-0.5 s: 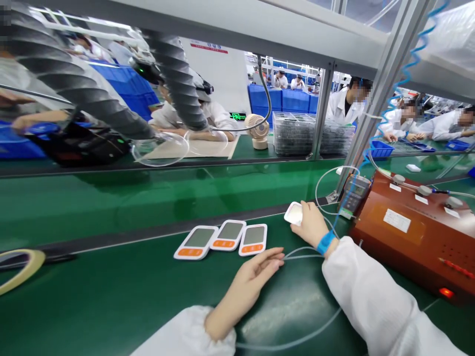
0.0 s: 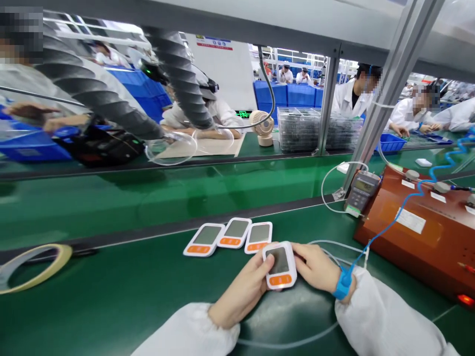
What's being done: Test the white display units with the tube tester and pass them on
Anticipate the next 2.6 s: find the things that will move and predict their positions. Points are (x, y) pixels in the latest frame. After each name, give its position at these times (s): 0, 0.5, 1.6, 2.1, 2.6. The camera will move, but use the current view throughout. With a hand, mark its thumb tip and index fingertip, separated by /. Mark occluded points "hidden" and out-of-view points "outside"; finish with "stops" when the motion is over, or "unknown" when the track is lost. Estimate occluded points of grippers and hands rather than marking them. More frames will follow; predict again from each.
white display unit with orange buttons: (280, 265) (254, 242) (207, 245) (225, 193) (220, 186)
left hand: (275, 250)/(283, 245) (261, 252)/(254, 222) (216, 251)/(210, 230) (233, 198)/(221, 187) (258, 207)/(245, 196)
right hand: (292, 252)/(279, 250) (292, 258)/(291, 252) (289, 270)/(285, 263) (288, 266)/(285, 263) (289, 264)/(284, 262)

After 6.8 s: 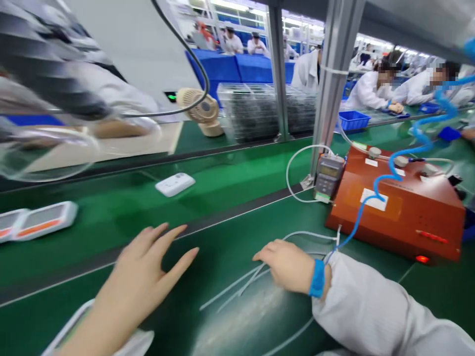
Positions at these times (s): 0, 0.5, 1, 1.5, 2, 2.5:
white display unit with orange buttons: hidden (160, 305) (230, 268) (237, 269) (238, 273) (241, 274)
thin translucent air tube: hidden hidden (261, 225) (250, 265) stops
right hand: (270, 265)/(252, 261) (264, 260)/(263, 267) (266, 249)/(253, 247) (256, 263)/(244, 265) (252, 267)/(248, 274) (252, 267)/(250, 277)

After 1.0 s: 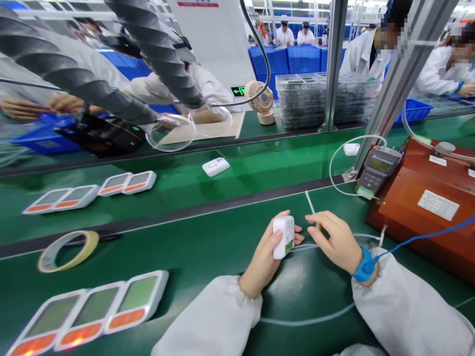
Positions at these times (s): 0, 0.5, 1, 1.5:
white display unit with orange buttons: (283, 236) (288, 239) (289, 242) (291, 243)
thin translucent air tube: (311, 206) (300, 238) stops
left hand: (284, 228)/(289, 212) (284, 231)/(292, 217) (287, 234)/(296, 218) (288, 235)/(297, 219)
right hand: (314, 228)/(303, 224) (305, 238)/(295, 237) (301, 241)/(297, 245) (302, 240)/(299, 248)

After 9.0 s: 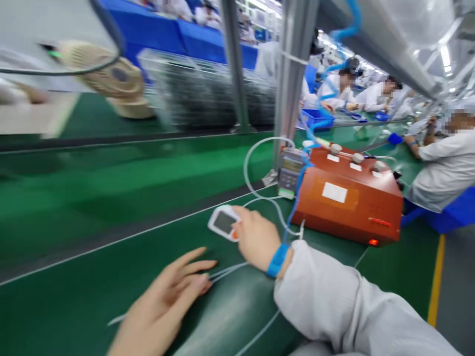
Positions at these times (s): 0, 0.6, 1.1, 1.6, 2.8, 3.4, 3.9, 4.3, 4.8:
white display unit with orange buttons: hidden hidden hidden (62, 342) (98, 344) (95, 354) outside outside outside
thin translucent air tube: hidden (148, 306) (146, 338) (199, 256) (177, 307) (193, 292) (176, 309) (182, 309) (185, 310)
left hand: (208, 278)/(209, 259) (64, 347)/(68, 329) outside (68, 320)/(130, 275) (121, 310)/(158, 277) (137, 315)/(172, 279) (137, 314)/(175, 279) (137, 316)/(177, 280) (135, 320)/(179, 280)
right hand: (235, 230)/(229, 212) (194, 302)/(193, 288) (215, 302)/(213, 302) (219, 251)/(209, 257) (193, 298)/(167, 310) (189, 303)/(183, 299) (173, 316)/(159, 326) (174, 315)/(175, 324) (176, 316)/(176, 328)

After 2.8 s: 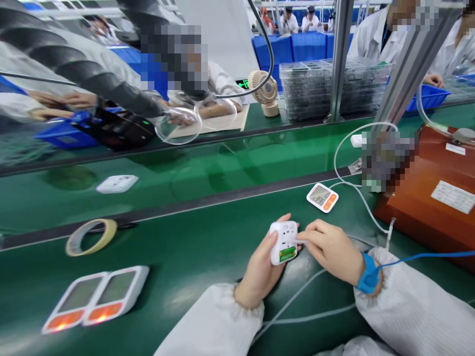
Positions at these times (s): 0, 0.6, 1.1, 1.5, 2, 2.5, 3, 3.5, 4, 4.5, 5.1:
white display unit with orange buttons: (284, 242) (287, 247) (288, 249) (289, 250) (291, 251) (291, 252) (291, 254) (291, 253) (291, 254) (288, 239) (293, 235)
thin translucent air tube: (300, 241) (305, 236) (301, 242) (302, 244) (304, 246) (304, 247) (305, 250) (305, 249) (304, 249) (314, 216) (324, 214)
left hand: (279, 228)/(288, 217) (286, 235)/(295, 222) (285, 234)/(296, 223) (284, 235)/(297, 224) (283, 237)/(297, 225) (284, 239)/(298, 226) (287, 245)/(297, 229) (285, 243)/(297, 228) (285, 245)/(296, 230) (288, 238)/(282, 214) (300, 245)/(285, 216)
right hand: (308, 240)/(295, 240) (304, 242)/(300, 238) (300, 246)/(293, 248) (300, 246)/(299, 251) (301, 247)/(300, 254) (301, 247)/(301, 255) (302, 249)/(300, 259) (302, 247)/(300, 256) (300, 248)/(301, 257) (298, 252)/(295, 222) (305, 238)/(300, 215)

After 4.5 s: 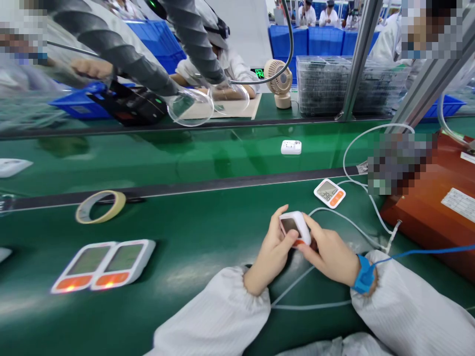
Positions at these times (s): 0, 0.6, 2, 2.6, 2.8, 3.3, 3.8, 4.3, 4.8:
white display unit with orange buttons: (295, 228) (300, 225) (301, 226) (301, 226) (301, 226) (302, 225) (295, 207) stops
white display unit with orange buttons: (123, 264) (123, 264) (123, 264) (123, 264) (123, 264) (123, 264) (123, 264) (129, 257) (255, 230)
thin translucent air tube: (321, 210) (331, 209) stops
thin translucent air tube: (294, 284) (294, 284) (294, 284) (294, 284) (294, 284) (294, 284) (294, 284) (272, 282) (298, 231)
left hand: (295, 228)/(288, 205) (306, 236)/(292, 207) (307, 236)/(294, 208) (307, 236)/(294, 209) (307, 236)/(294, 209) (308, 236)/(295, 210) (284, 213)/(277, 197) (169, 245)/(141, 232) (259, 224)/(255, 206)
right hand: (302, 243)/(301, 214) (311, 230)/(306, 207) (311, 230)/(306, 207) (311, 229)/(306, 207) (311, 230)/(307, 207) (312, 228)/(307, 207) (314, 223)/(309, 212) (293, 270)/(289, 270) (313, 236)/(300, 229)

